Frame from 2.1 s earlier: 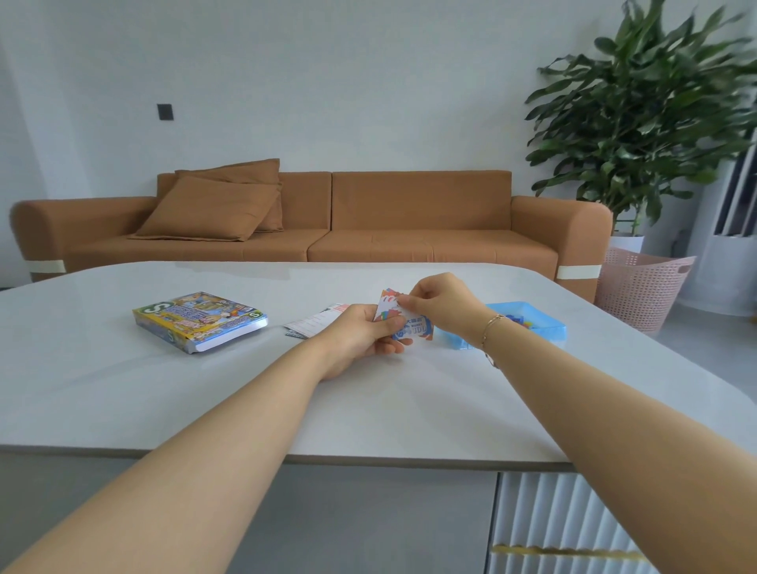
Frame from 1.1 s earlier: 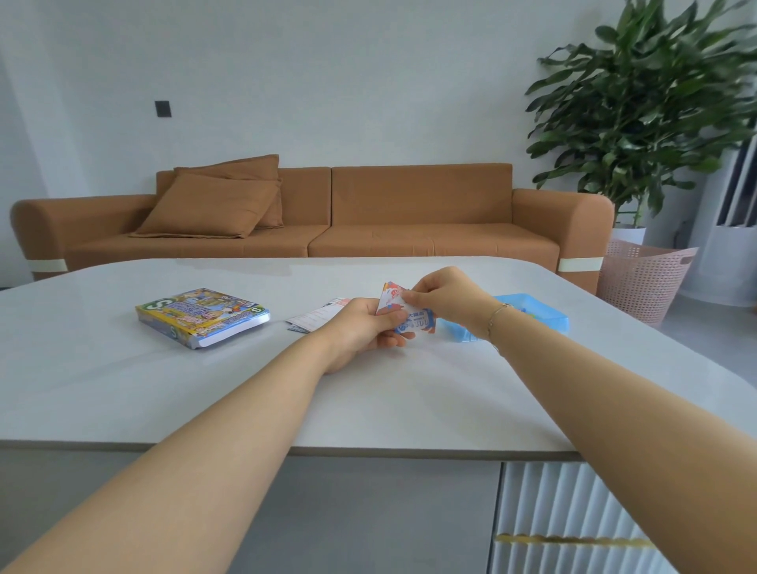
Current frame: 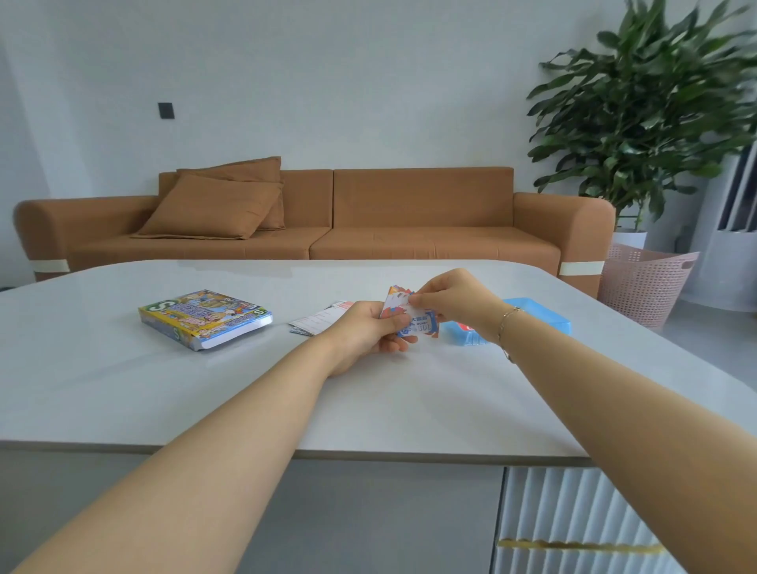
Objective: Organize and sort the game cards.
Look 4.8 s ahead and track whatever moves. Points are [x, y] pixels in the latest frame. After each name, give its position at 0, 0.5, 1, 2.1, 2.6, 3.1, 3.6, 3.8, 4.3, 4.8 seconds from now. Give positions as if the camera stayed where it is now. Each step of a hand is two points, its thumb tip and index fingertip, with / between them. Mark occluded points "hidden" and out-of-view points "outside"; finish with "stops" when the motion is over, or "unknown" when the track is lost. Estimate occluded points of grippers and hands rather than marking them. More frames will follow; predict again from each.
right hand: [409, 297]/[416, 311] [402, 295]/[416, 310] [403, 297]/[417, 310] [408, 299]/[410, 305] [407, 298]/[413, 307] [406, 297]/[411, 306] [406, 297]/[410, 305] [392, 285]/[420, 313] [391, 282]/[422, 308] [398, 286]/[416, 311]

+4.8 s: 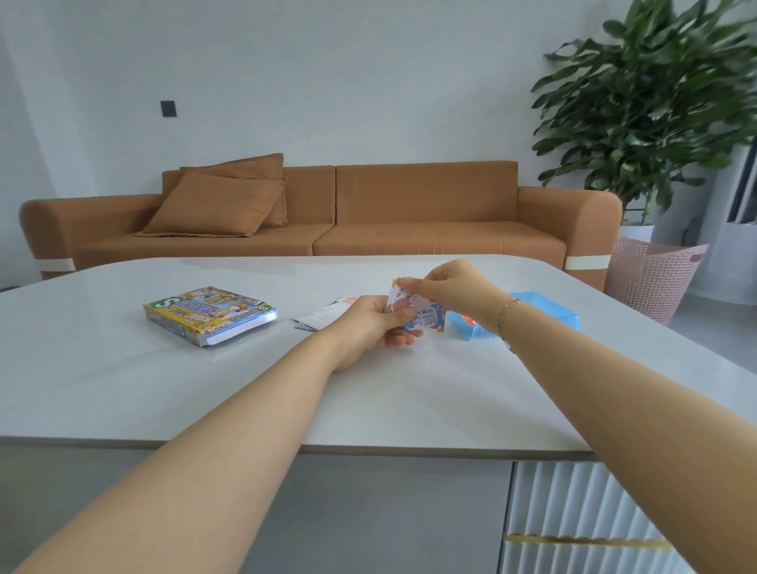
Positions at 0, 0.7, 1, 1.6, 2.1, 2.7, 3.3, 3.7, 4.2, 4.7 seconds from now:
right hand: [403, 280]/[421, 305] [409, 288]/[417, 299] [405, 284]/[418, 300] [410, 284]/[414, 295] [409, 282]/[413, 293] [406, 285]/[411, 294] [394, 283]/[415, 301] [395, 280]/[414, 299] [404, 284]/[409, 295] [408, 281]/[411, 292]

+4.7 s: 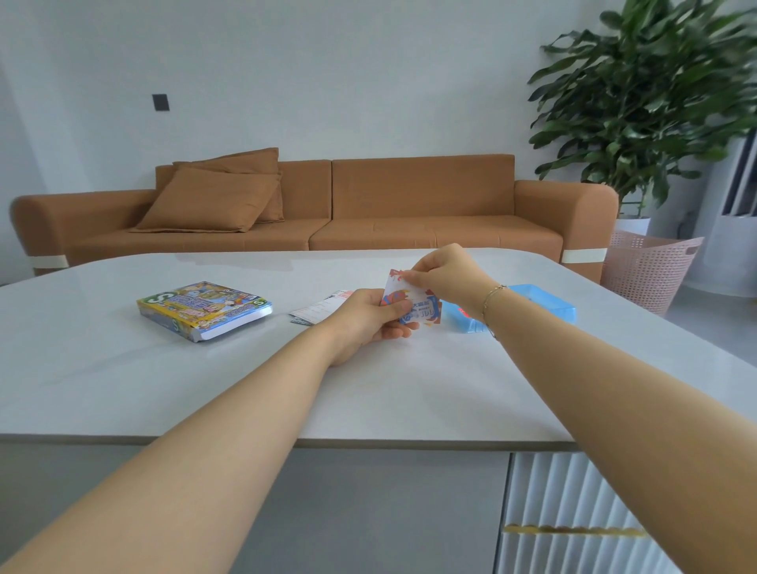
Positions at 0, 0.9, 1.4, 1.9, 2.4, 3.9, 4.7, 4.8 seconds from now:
right hand: [405, 274]/[408, 285] [389, 272]/[416, 294] [395, 271]/[415, 290] [399, 269]/[408, 280] stops

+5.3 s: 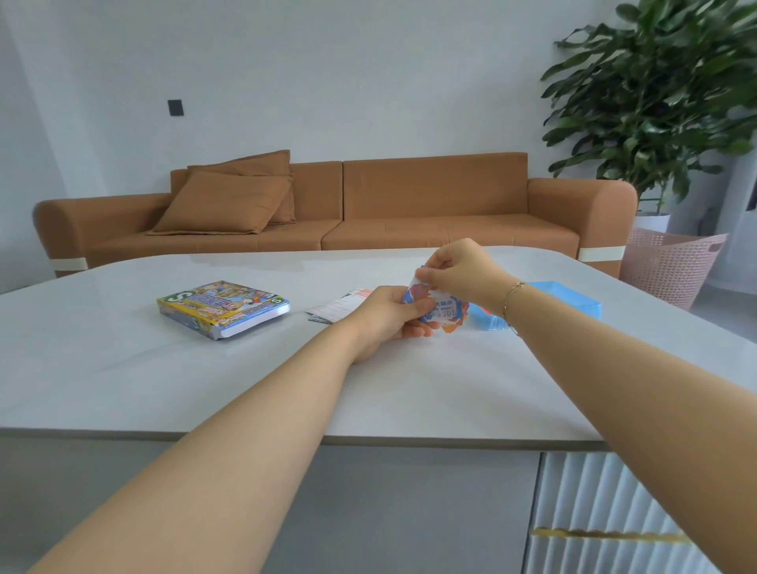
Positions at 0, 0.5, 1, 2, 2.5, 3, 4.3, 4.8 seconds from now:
stack of small blue-and-white game cards: [438, 304] [435, 303] [434, 296] [432, 306] [428, 312] [432, 312] [425, 314] [433, 298]
left hand: [433, 299]/[436, 306] [431, 297]/[435, 303] [429, 293]/[433, 297] [437, 317]/[422, 309] [430, 318]/[414, 316] [425, 317]/[427, 288] [401, 310]/[410, 286] [395, 294]/[408, 276]
right hand: [418, 268]/[423, 280] [414, 264]/[418, 280] [434, 259]/[425, 265] [450, 316]/[436, 308] [447, 320]/[440, 303] [448, 313]/[443, 299] [447, 310]/[439, 298] [447, 302]/[438, 292]

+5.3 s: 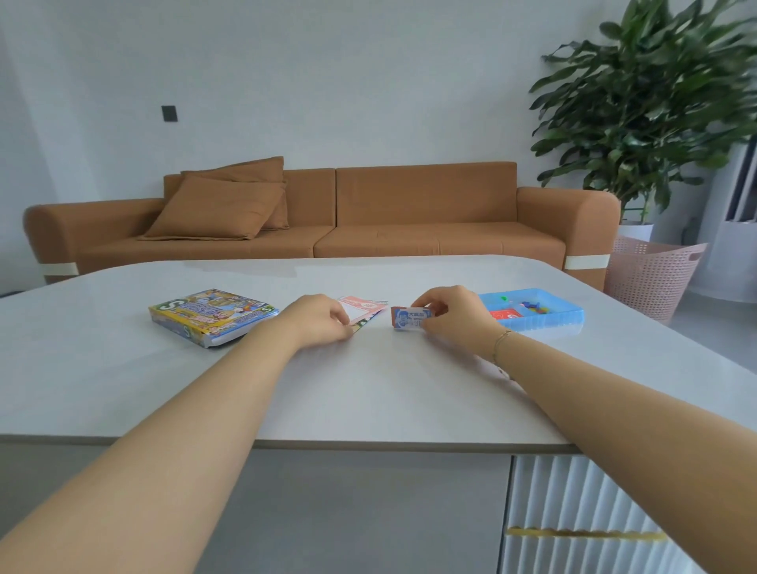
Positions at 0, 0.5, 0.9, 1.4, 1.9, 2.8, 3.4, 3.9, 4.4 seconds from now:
stack of small blue-and-white game cards: [412, 318] [369, 324] [363, 321] stops
white and pink paper sheets: [354, 311] [335, 305] stops
bunch of red game cards: [505, 315] [505, 315] [505, 315] [505, 315] [505, 315] [505, 315] [497, 315] [487, 318] [493, 303]
left hand: [347, 327]/[350, 324] [314, 292]/[324, 294] [326, 304]/[339, 306] [372, 320]/[371, 310] [378, 316]/[378, 302] [491, 316]/[481, 336] [494, 325]/[487, 325] [475, 327]/[475, 307] [472, 294]/[471, 304]
right hand: [429, 321]/[413, 312] [383, 328]/[376, 317] [377, 320]/[374, 312] [409, 312]/[385, 315] [446, 293]/[413, 293] [516, 307]/[534, 308] [507, 310]/[513, 314] [506, 302]/[515, 305] [524, 304]/[527, 311]

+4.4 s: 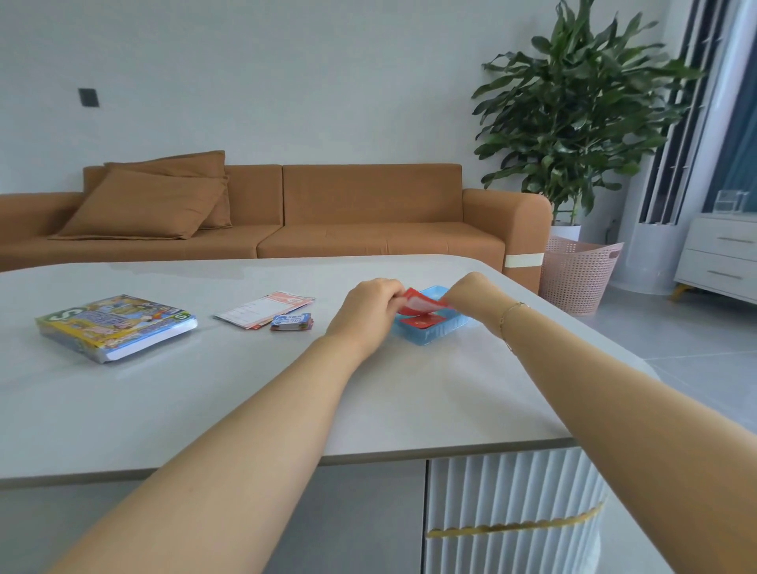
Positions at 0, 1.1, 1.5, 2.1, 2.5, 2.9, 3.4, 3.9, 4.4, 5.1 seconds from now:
bunch of red game cards: [421, 303] [411, 290] [397, 288] [388, 291] [372, 285] [379, 288] [386, 289] [392, 287] [399, 290] [370, 278]
left hand: [400, 295]/[399, 304] [394, 294]/[390, 284] [384, 300]/[391, 299] [379, 304]/[388, 303] [368, 303]/[376, 300] [372, 304]/[382, 300] [379, 294]/[392, 293] [380, 294]/[388, 290] [394, 300]/[397, 296] [378, 292]/[387, 291]
right hand: [452, 303]/[454, 310] [419, 267]/[418, 278] [435, 310]/[456, 308] [401, 318]/[437, 318] [429, 276]/[435, 306] [418, 263]/[418, 282] [400, 308]/[401, 311] [407, 278]/[413, 282] [409, 277]/[418, 288] [428, 273]/[422, 268]

